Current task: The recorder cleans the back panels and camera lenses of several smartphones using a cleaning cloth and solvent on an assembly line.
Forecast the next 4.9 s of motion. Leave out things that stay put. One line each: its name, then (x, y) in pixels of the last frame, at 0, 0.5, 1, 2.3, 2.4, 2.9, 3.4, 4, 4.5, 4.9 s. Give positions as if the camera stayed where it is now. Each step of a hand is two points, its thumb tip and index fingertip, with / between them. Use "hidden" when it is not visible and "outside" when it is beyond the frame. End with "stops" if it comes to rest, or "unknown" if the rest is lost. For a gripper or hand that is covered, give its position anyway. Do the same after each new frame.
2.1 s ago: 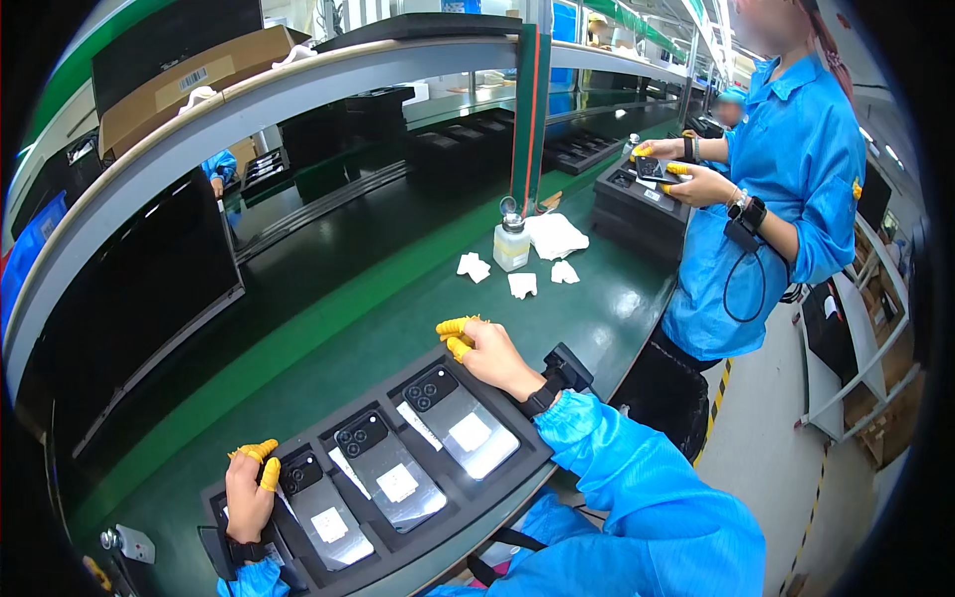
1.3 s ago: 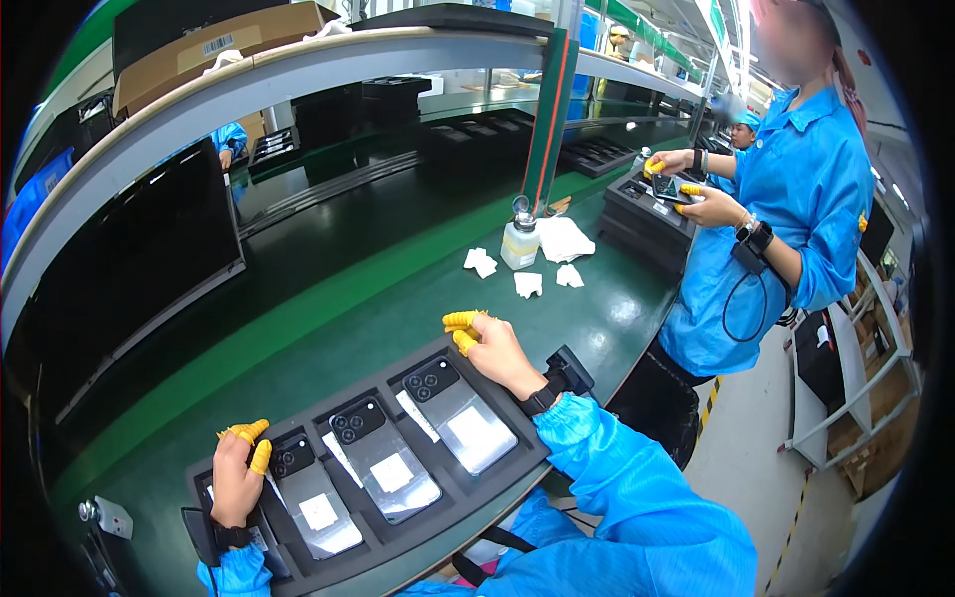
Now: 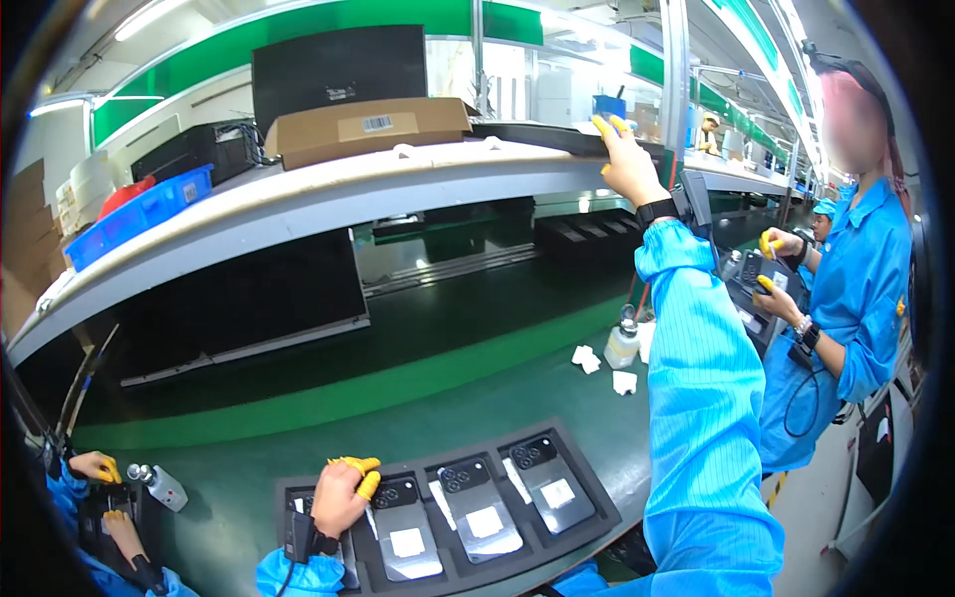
black foam tray with paper slip: (560, 139) (613, 160) (668, 190) (665, 188) (665, 188) (643, 167) (580, 141) (510, 133) (557, 139) (557, 139)
right hand: (610, 162)/(595, 118) (701, 216)/(697, 176) (745, 279)/(747, 238) (746, 284)/(744, 237) (747, 283)/(745, 236) (737, 236)/(728, 189) (643, 157)/(626, 128) (540, 126)/(556, 120) (609, 227)/(599, 205) (478, 408)/(470, 397)

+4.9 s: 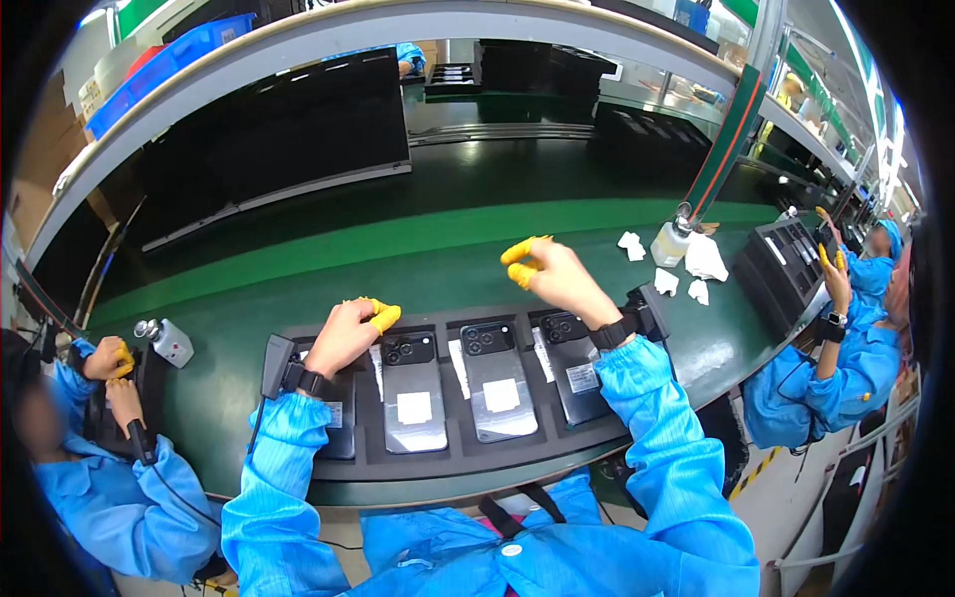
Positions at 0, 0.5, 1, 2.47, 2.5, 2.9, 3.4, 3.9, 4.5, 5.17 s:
gray smartphone: (337, 410) (337, 410) (337, 410) (337, 410) (337, 410) (337, 410) (337, 410) (338, 417) (338, 373) (329, 376)
gray smartphone: (576, 367) (576, 367) (576, 367) (576, 367) (576, 367) (576, 367) (576, 367) (589, 379) (575, 344) (574, 331)
left hand: (392, 314)/(387, 315) (390, 319)/(393, 319) (319, 304)/(319, 295) (244, 357)/(259, 320) (244, 357)/(260, 321) (244, 362)/(257, 324) (334, 352)/(326, 330) (359, 350)/(339, 348) (380, 319)/(369, 300) (438, 349)/(406, 333)
right hand: (514, 271)/(508, 259) (487, 313)/(482, 306) (573, 291)/(573, 279) (661, 298)/(636, 272) (660, 297)/(634, 272) (661, 298)/(637, 271) (578, 313)/(573, 296) (555, 330)/(573, 314) (513, 306)/(525, 282) (475, 343)/(493, 304)

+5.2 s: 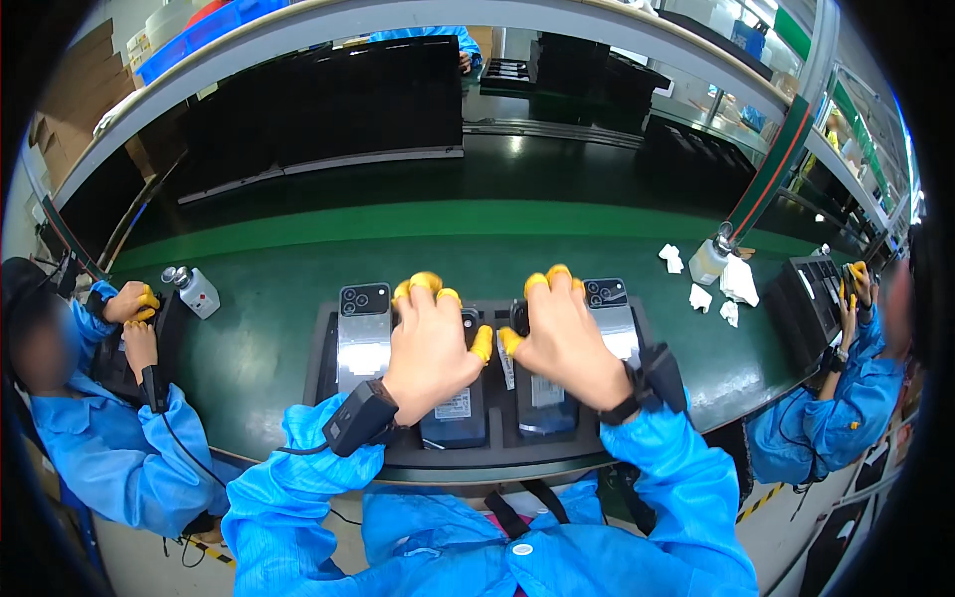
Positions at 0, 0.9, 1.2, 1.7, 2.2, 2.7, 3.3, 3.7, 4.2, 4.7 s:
gray smartphone: (454, 381) (457, 334) stops
gray smartphone: (543, 373) (538, 326) stops
clear protective films: hidden hidden hidden (614, 341) (629, 276) (532, 312) (579, 234) (456, 304) (476, 253) (357, 309)
left hand: (476, 329)/(447, 308) (391, 281)/(371, 267) (384, 272)/(358, 260) (422, 270)/(415, 247) (606, 462)/(621, 399) (540, 482)/(557, 437) (546, 458)/(548, 389) (524, 516)/(533, 460) (484, 465)/(481, 396) (460, 512)/(450, 469)
right hand: (513, 327)/(537, 291) (568, 284)/(590, 276) (594, 286)/(615, 268) (608, 390)/(607, 378) (627, 294)/(626, 282) (539, 368)/(537, 357) (649, 216)/(625, 217) (445, 392)/(450, 368) (497, 230)/(490, 241) (353, 399)/(363, 375)

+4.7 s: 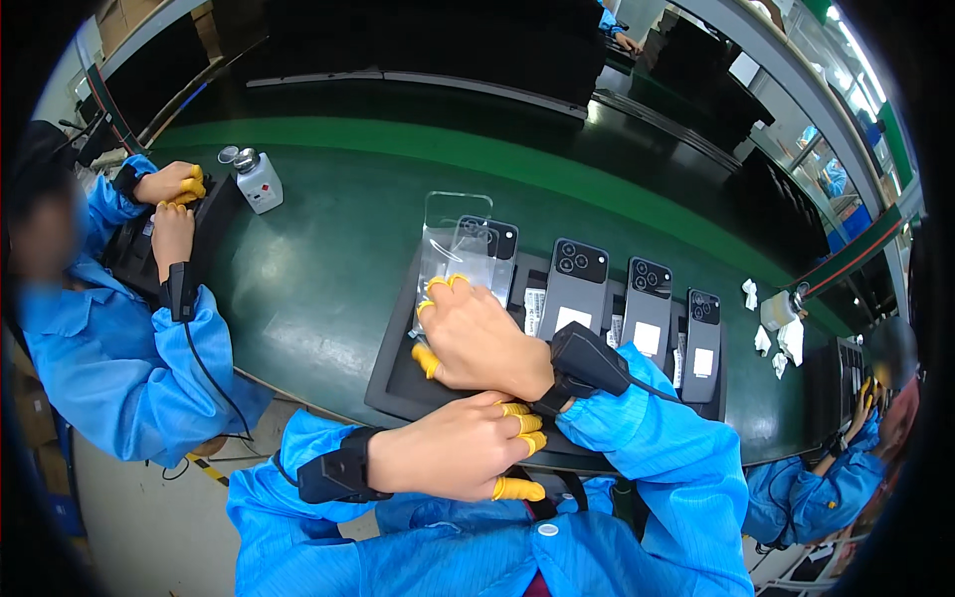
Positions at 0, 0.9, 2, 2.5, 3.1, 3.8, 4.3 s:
clear protective films: (455, 246) (448, 243) (686, 500) hidden hidden hidden hidden
white cleaning cloth: (762, 342) (762, 342) (762, 342) (762, 342) (756, 338) (769, 343) (794, 297)
left hand: (527, 493)/(524, 445) (474, 454)/(478, 419) (443, 386)/(447, 331) (433, 381)/(440, 335) (460, 422)/(457, 378) (473, 445)/(487, 417) (600, 384)/(622, 319)
right hand: (425, 345)/(441, 320) (443, 287)/(446, 289) (697, 487)/(695, 490) (704, 481)/(699, 482) (747, 353)/(747, 338) (762, 351)/(759, 336) (787, 310)/(786, 301)

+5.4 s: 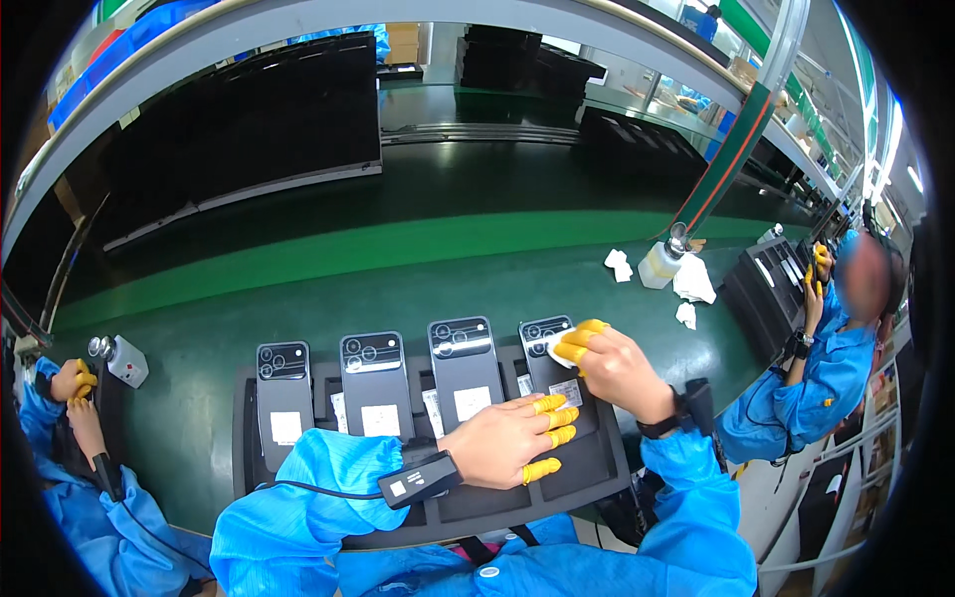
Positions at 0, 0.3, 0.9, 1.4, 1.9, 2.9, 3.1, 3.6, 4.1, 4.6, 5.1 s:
white cleaning cloth: (561, 346) (526, 331) (534, 329) (540, 358) (555, 358) (565, 311) (549, 339) (506, 339) (448, 391) (452, 394) (460, 395)
left hand: (556, 468)/(569, 431) (557, 468)/(570, 432) (558, 468)/(569, 433) (560, 466)/(571, 432) (560, 463)/(571, 433) (557, 460)/(567, 433) (556, 459)/(571, 431) (558, 461)/(574, 424) (533, 500)/(557, 451) (534, 511)/(559, 455) (519, 510)/(545, 452)
right hand: (581, 362)/(563, 350) (554, 348)/(534, 332) (563, 353)/(544, 341) (562, 381)/(551, 367) (574, 379)/(569, 370) (588, 323)/(576, 313) (570, 346)/(556, 335) (535, 338)/(507, 325) (487, 387)/(458, 377) (494, 391)/(469, 382) (495, 394)/(465, 381)

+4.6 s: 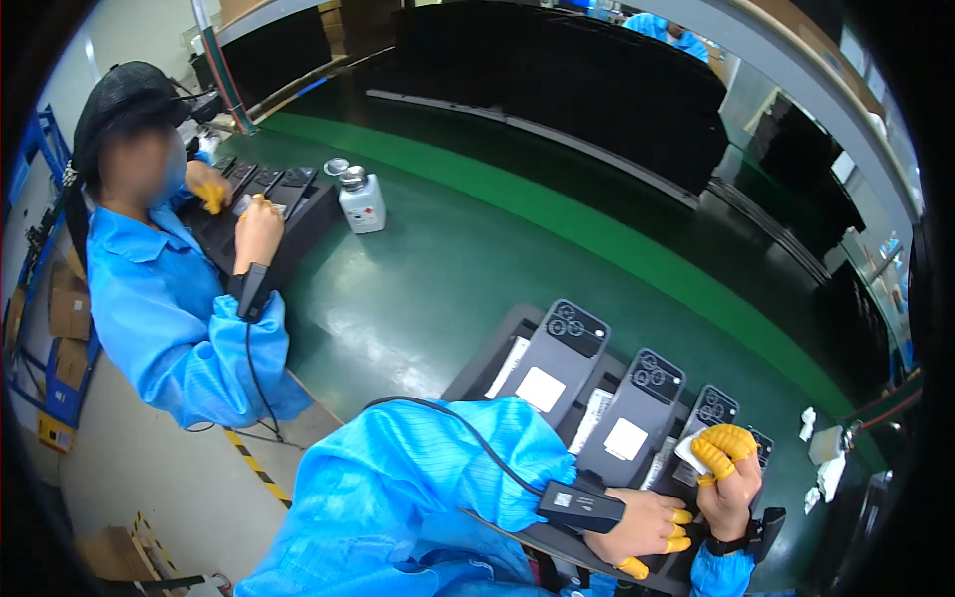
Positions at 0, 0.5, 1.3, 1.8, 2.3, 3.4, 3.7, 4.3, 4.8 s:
left hand: (630, 573)/(682, 543) (628, 566)/(679, 535) (620, 566)/(665, 553) stops

